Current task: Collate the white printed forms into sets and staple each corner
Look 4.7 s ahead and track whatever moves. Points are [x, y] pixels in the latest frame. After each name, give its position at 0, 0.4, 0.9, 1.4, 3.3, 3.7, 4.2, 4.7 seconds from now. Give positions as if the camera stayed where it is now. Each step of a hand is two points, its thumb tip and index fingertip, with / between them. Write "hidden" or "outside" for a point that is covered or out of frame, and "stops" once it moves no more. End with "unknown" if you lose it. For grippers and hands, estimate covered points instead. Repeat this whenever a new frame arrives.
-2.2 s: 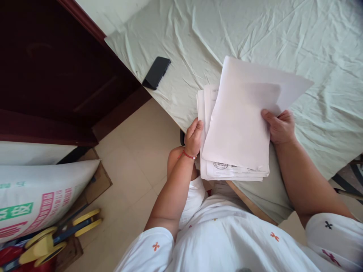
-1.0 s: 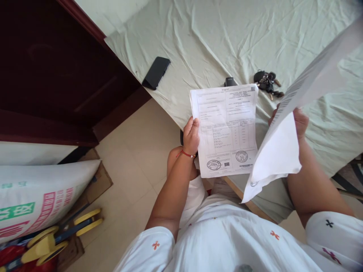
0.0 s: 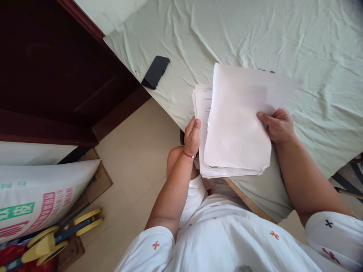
stack of white printed forms: [228, 134] [228, 134] [225, 133] [225, 129] hidden [250, 162] stops
white sheets with blank top page: [242, 118] [241, 118] [252, 107] [264, 125] hidden hidden hidden hidden
right hand: [257, 115]/[257, 106] [255, 116]/[256, 107] [276, 104]/[278, 105] [270, 108]/[270, 108] [247, 108]/[236, 101] [231, 118]/[221, 120] [230, 119]/[224, 124] [232, 116]/[227, 121]

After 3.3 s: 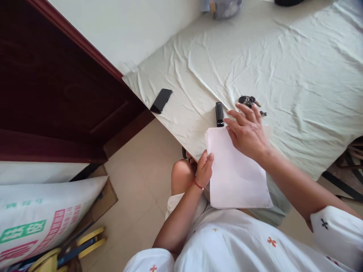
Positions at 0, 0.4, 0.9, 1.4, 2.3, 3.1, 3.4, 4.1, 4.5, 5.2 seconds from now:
right hand: [229, 128]/[221, 124] [219, 136]/[212, 137] [218, 137]/[215, 140] [220, 134]/[218, 138] [216, 138]/[210, 139] [215, 140]/[214, 140] [216, 139]/[214, 139] [214, 138]/[211, 138] [215, 138]/[213, 139] [211, 138]/[207, 139]

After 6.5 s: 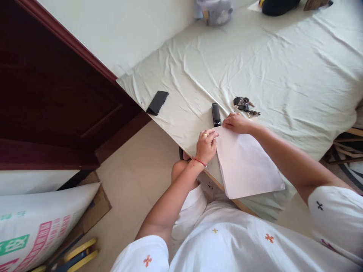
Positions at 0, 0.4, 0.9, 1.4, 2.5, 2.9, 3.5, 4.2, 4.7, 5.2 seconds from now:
stack of white printed forms: [246, 160] [243, 156] [243, 156] [244, 159] [240, 156] [240, 154] [240, 152] [244, 150] [245, 150] [247, 149]
left hand: [213, 138]/[219, 136] [209, 126]/[212, 123] [211, 122]/[213, 124] [215, 125]/[214, 129] [211, 124]/[213, 128] [210, 124]/[212, 127] [209, 122]/[211, 127] [208, 126]/[210, 118] [209, 126]/[211, 117] [208, 126]/[215, 115]
right hand: [224, 125]/[224, 129] [223, 121]/[224, 125] [223, 122]/[223, 125] [222, 125]/[224, 130] [246, 120]/[242, 119] [248, 118]/[245, 110] [246, 121]/[245, 121] [251, 126]/[248, 127] [251, 125]/[248, 125] [254, 124]/[251, 124]

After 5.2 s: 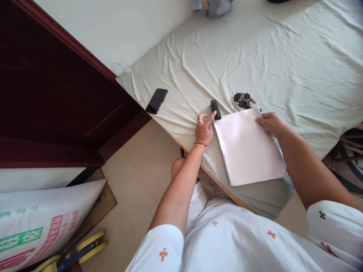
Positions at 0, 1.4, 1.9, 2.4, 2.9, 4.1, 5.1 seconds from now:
stack of white printed forms: [248, 147] [238, 159] [236, 151] [232, 145] [226, 146] stops
left hand: [207, 124]/[215, 113] [201, 137]/[198, 132] [202, 139]/[199, 136] [205, 142]/[199, 149] [202, 142]/[203, 143] [203, 141]/[202, 139] [202, 141]/[201, 139]
right hand: [255, 121]/[252, 121] [241, 132]/[244, 134] [245, 127]/[241, 127] [245, 130]/[244, 128] unknown

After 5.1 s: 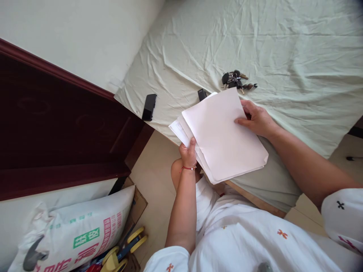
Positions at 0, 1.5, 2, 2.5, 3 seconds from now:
stack of white printed forms: [221, 138] [213, 140] [221, 139] stops
white sheets with blank top page: [226, 134] [246, 107] [226, 137] [226, 136] [227, 132]
right hand: [235, 122]/[234, 105] [248, 106]/[248, 100] [236, 120]/[236, 114] [234, 122]/[234, 115] [235, 122]/[236, 104]

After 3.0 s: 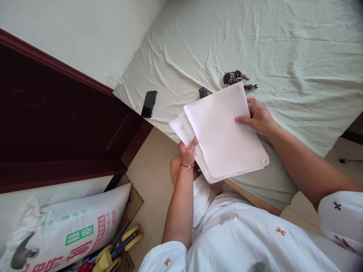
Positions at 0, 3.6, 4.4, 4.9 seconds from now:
stack of white printed forms: [221, 136] [208, 146] [205, 146] [210, 143]
white sheets with blank top page: [226, 131] [231, 121] [247, 123] [252, 121]
left hand: [197, 138]/[194, 133] [186, 138]/[192, 140] [187, 138]/[191, 142] unknown
right hand: [235, 121]/[236, 103] [244, 108]/[245, 106] [249, 105]/[250, 102] unknown

